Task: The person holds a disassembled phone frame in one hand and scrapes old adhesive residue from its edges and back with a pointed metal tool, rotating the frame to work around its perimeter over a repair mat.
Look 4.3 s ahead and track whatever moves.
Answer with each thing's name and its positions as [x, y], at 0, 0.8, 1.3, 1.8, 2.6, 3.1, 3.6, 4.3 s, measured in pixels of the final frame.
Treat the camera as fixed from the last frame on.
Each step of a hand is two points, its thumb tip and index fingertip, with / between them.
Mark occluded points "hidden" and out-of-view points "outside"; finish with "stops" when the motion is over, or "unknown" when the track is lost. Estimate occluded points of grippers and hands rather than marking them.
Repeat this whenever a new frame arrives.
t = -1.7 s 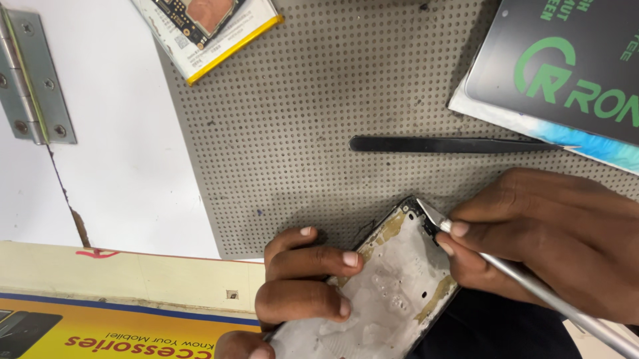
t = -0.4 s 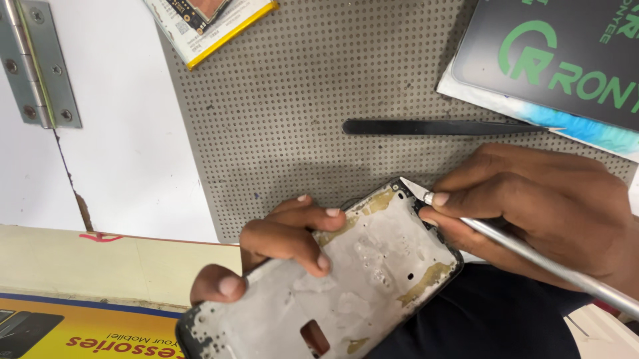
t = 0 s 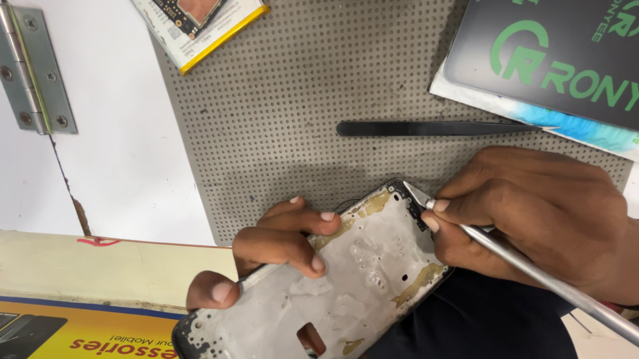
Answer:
gray phone frame with black rim: [318, 293] [320, 294] [286, 272] [278, 268] [294, 284] stops
silver precision knife: [519, 261] [515, 254] [523, 243] [520, 248] [515, 266] [523, 258] stops
left hand: [245, 288]/[314, 267] [234, 293]/[315, 281] [273, 312]/[180, 192] [257, 302]/[170, 182] [283, 295]/[299, 216] [286, 291]/[333, 238] [295, 293]/[310, 225] [293, 292]/[312, 237]
right hand: [421, 221]/[449, 208] [434, 228]/[451, 199] [443, 219]/[461, 200] [432, 222]/[447, 205] [426, 229]/[450, 211] [440, 225]/[448, 210] [441, 225]/[450, 210] [436, 216]/[447, 209]

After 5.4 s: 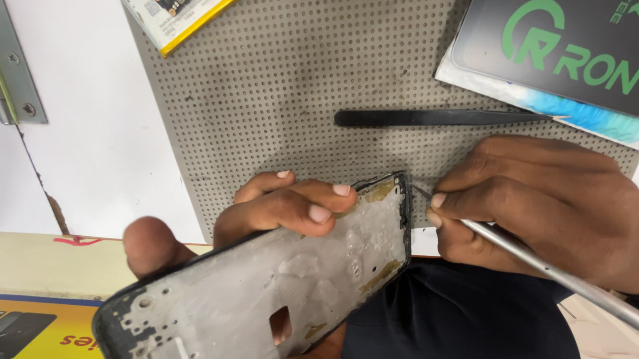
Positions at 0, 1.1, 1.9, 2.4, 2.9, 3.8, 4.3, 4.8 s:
gray phone frame with black rim: [283, 282] [277, 278] [291, 287] [303, 295] [257, 250] [249, 229] [250, 233] [244, 235]
silver precision knife: [519, 251] [515, 269] [516, 265] [521, 255] [520, 257] [516, 240] [515, 235] [510, 241]
left hand: [285, 299]/[151, 229] [280, 308]/[132, 188] [269, 322]/[171, 258] [271, 311]/[209, 276] [221, 305]/[155, 160] [215, 253]/[271, 148] [220, 253]/[275, 147] [216, 271]/[282, 144]
right hand: [430, 221]/[453, 204] [429, 224]/[425, 190] [428, 216]/[438, 197] [432, 224]/[455, 207] [425, 212]/[432, 191] [436, 205]/[438, 180] [442, 196]/[447, 180] [428, 200]/[435, 178]

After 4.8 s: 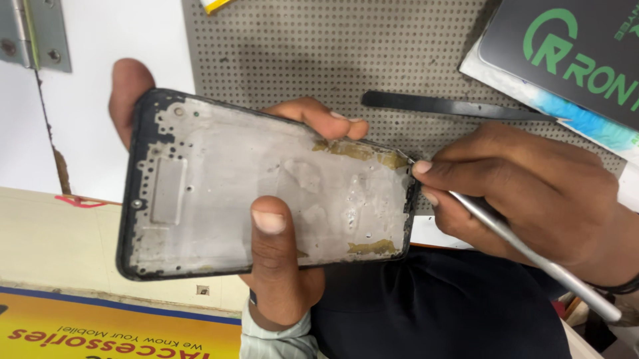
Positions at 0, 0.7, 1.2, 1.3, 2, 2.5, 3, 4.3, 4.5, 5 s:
gray phone frame with black rim: [278, 193] [278, 191] [285, 198] [287, 202] [337, 113] [338, 67] [327, 67] [336, 64] [334, 65] [319, 89]
silver precision knife: [509, 235] [540, 222] [541, 222] [548, 212] [547, 227] [542, 233] [538, 240] [506, 229] [528, 231] [525, 239]
left hand: [276, 203]/[310, 119] [269, 205]/[309, 119] [283, 226]/[318, 133] [285, 231]/[319, 130] [461, 148]/[426, 79] [406, 88]/[388, 41] [388, 118]/[381, 74] [365, 98]/[361, 58] [365, 102]/[359, 54] [345, 221]/[360, 131]
right hand: [433, 195]/[442, 173] [459, 196]/[468, 175] [459, 191]/[463, 170] [460, 194]/[462, 171] [466, 196]/[464, 183] [450, 198]/[457, 174] [446, 199]/[462, 188] [446, 206]/[456, 181] [446, 204]/[463, 176] [438, 207]/[452, 189]

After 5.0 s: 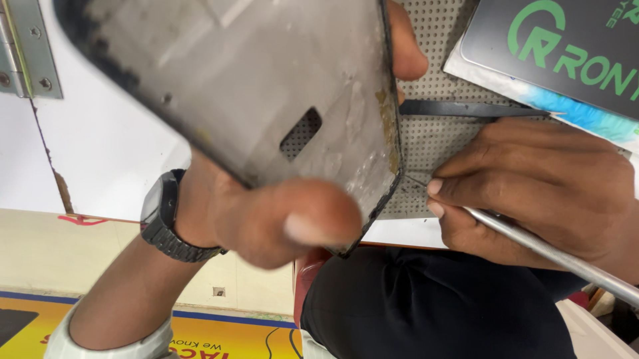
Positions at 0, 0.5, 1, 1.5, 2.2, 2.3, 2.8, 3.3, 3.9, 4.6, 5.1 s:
gray phone frame with black rim: [300, 100] [287, 117] [288, 123] [290, 131] [297, 133] [295, 131] [303, 98] [296, 75] [279, 83] [288, 68] [293, 73]
silver precision knife: [524, 237] [522, 230] [527, 224] [528, 237] [527, 232] [527, 229] [526, 224] [533, 234] [516, 241] [512, 232] [513, 230]
left hand: [332, 231]/[346, 137] [310, 289]/[335, 159] [338, 278]/[361, 109] [334, 302]/[369, 109] [353, 324]/[387, 87] [352, 322]/[383, 88] [364, 236]/[362, 58] [340, 140]/[349, 39] [306, 176]/[364, 69] [302, 119]/[361, 20] [305, 118]/[357, 2]
right hand: [435, 207]/[448, 188] [434, 201]/[455, 184] [443, 210]/[466, 195] [431, 214]/[457, 197] [437, 210]/[460, 195] [442, 211]/[459, 193] [438, 192]/[462, 175] [434, 206]/[454, 177] [434, 208]/[445, 190] [431, 201]/[431, 181] [424, 199]/[436, 176]

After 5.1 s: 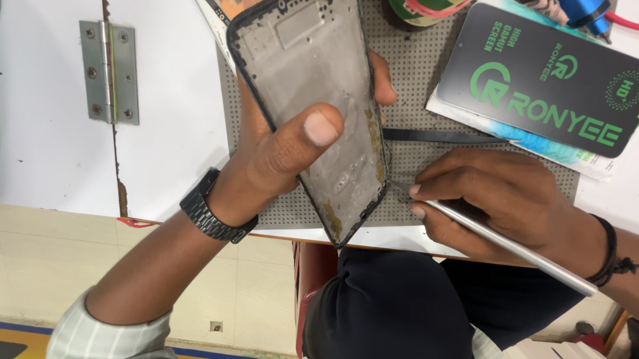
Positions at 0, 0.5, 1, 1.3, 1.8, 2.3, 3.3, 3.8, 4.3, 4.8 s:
silver precision knife: [491, 236] [509, 239] [502, 235] [499, 236] [498, 237] stops
left hand: [332, 133]/[363, 62] [323, 139]/[368, 70] [341, 141]/[366, 64] [336, 142]/[366, 68] [334, 143]/[365, 68] [327, 144]/[360, 72] [336, 141]/[363, 76] [336, 139]/[364, 85] [337, 136]/[351, 82] [334, 136]/[341, 72]
right hand: [418, 212]/[427, 193] [418, 211]/[433, 201] [411, 199]/[429, 189] [415, 205]/[431, 195] [414, 204]/[429, 194] [415, 204]/[431, 192] [415, 207]/[430, 192] [414, 207]/[432, 192] [413, 205]/[435, 191] [414, 214]/[432, 200]

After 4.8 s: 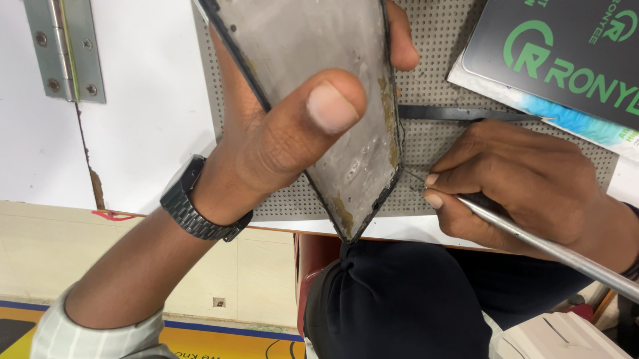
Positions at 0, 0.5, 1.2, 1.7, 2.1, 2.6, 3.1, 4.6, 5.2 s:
gray phone frame with black rim: [323, 72] [323, 72] [316, 69] [318, 64] [313, 71] [314, 70] [300, 256] [313, 254] [314, 252]
silver precision knife: [519, 232] [519, 229] [522, 227] [518, 220] [515, 225] [516, 225] [490, 224] [446, 262] [460, 253]
left hand: [341, 116]/[347, 35] [338, 104]/[322, 26] [319, 95]/[314, 29] [284, 65]/[354, 50] [296, 73]/[328, 81] [290, 73]/[325, 54] [368, 312]/[233, 181] [369, 309]/[239, 237] [356, 297]/[239, 249]
right hand: [426, 201]/[447, 186] [431, 199]/[448, 182] [434, 195]/[453, 176] [430, 190]/[449, 170] [428, 195]/[446, 175] [429, 192]/[447, 173] [420, 191]/[427, 174] [388, 221]/[413, 211] [404, 200]/[435, 191]

